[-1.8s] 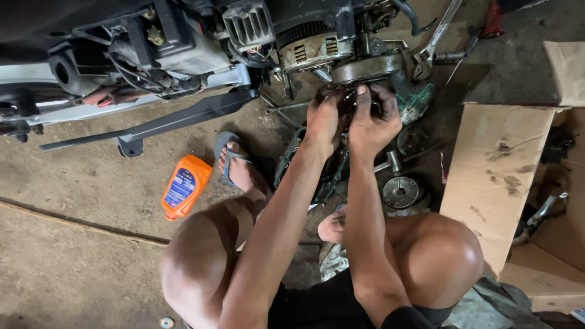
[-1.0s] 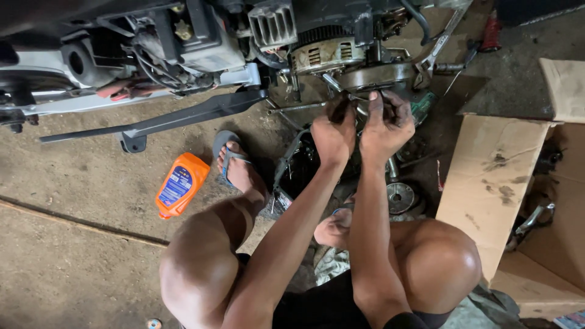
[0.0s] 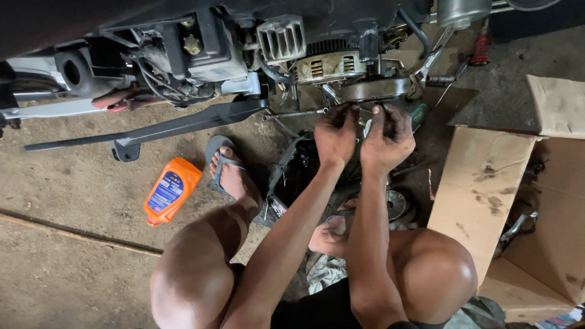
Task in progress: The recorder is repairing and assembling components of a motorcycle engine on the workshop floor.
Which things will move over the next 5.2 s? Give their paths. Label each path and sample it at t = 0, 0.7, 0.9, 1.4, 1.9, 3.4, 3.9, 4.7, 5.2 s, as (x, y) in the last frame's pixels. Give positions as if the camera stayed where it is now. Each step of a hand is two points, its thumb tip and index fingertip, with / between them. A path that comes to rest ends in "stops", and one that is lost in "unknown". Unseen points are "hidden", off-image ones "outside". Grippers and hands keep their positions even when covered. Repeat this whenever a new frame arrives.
left hand: (352, 110)/(352, 107) (372, 102)/(368, 106) (367, 107)/(363, 106) (364, 106)/(361, 103) (365, 106)/(362, 104) (366, 105)/(360, 103) (371, 106)/(364, 104) (366, 108)/(357, 105) (365, 105)/(354, 103)
right hand: (374, 108)/(382, 111) (378, 111)/(386, 113) (384, 107)/(391, 111) (372, 109)/(379, 113) (372, 109)/(379, 113) (377, 109)/(385, 113) (374, 104)/(394, 106) (373, 105)/(386, 106) (370, 102)/(383, 103)

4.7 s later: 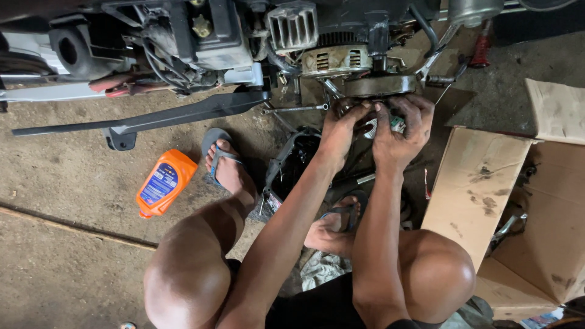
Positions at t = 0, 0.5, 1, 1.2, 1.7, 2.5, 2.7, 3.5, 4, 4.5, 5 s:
left hand: (367, 102)/(358, 99) (368, 99)/(356, 97) (365, 99)/(357, 96) (366, 98)/(357, 96) (366, 99)/(356, 98) (366, 99)/(359, 99) (372, 95)/(363, 95) (365, 88)/(360, 97) (369, 92)/(363, 97) (373, 96)/(364, 96) (371, 98)/(361, 96)
right hand: (377, 99)/(390, 101) (373, 96)/(387, 97) (373, 97)/(383, 103) (380, 97)/(388, 103) (375, 99)/(383, 105) (374, 101)/(380, 103) (378, 101)/(382, 102) (379, 99)/(381, 101) (382, 99)/(381, 102) (376, 100)/(377, 100) (377, 101)/(383, 100)

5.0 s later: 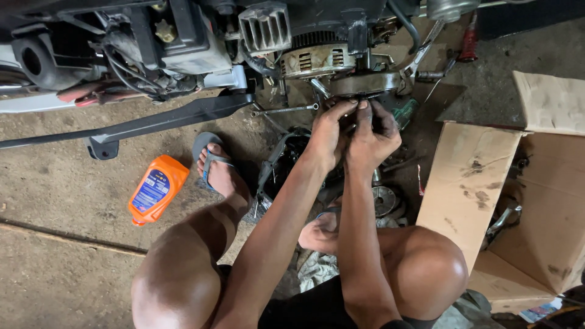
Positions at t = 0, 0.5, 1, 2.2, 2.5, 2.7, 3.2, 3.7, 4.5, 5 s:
left hand: (357, 101)/(348, 99) (356, 102)/(348, 98) (357, 101)/(347, 98) (357, 102)/(349, 101) (351, 92)/(350, 99) (355, 93)/(353, 99) (347, 95)/(345, 103) (353, 91)/(350, 99) stops

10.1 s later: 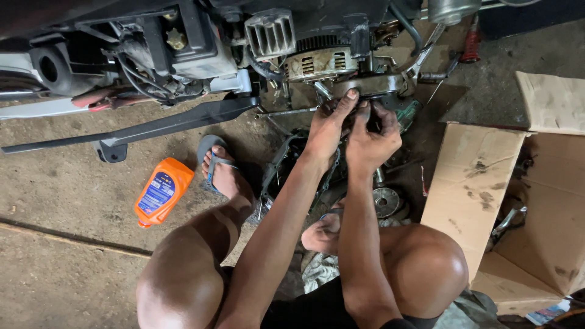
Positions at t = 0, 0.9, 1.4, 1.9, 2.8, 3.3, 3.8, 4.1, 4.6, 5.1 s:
left hand: (356, 90)/(353, 101) (365, 98)/(354, 102) (357, 103)/(357, 99) (366, 106)/(362, 104) (357, 103)/(357, 102) (355, 102)/(357, 101) (343, 89)/(357, 95) (344, 85)/(351, 97) (344, 83)/(355, 94) (349, 86)/(355, 95)
right hand: (365, 106)/(368, 108) (369, 104)/(372, 106) (363, 104)/(372, 106) (364, 103)/(379, 101) (361, 104)/(373, 99) (360, 102)/(376, 100) (359, 100)/(375, 101) (357, 101)/(374, 102) (356, 103)/(376, 105) (359, 105)/(364, 108)

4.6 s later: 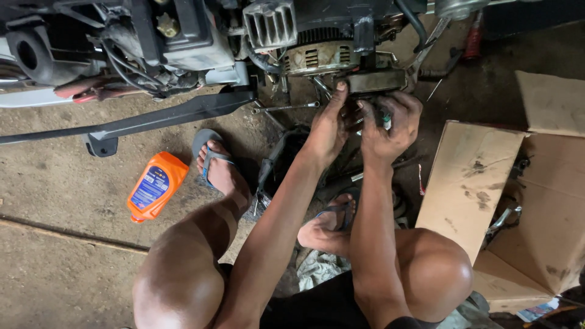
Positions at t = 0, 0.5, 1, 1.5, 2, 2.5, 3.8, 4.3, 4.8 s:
left hand: (345, 77)/(356, 88) (350, 80)/(355, 90) (343, 85)/(348, 94) (347, 82)/(347, 92) (351, 81)/(352, 95) (348, 83)/(352, 96) (350, 84)/(352, 99) (349, 82)/(354, 98) (348, 83)/(350, 98)
right hand: (357, 98)/(378, 101) (360, 100)/(365, 104) (364, 100)/(368, 105) (361, 100)/(362, 107) (365, 101)/(364, 105) (363, 100)/(364, 105) (371, 101)/(361, 108) (363, 101)/(364, 103) (365, 100)/(363, 106)

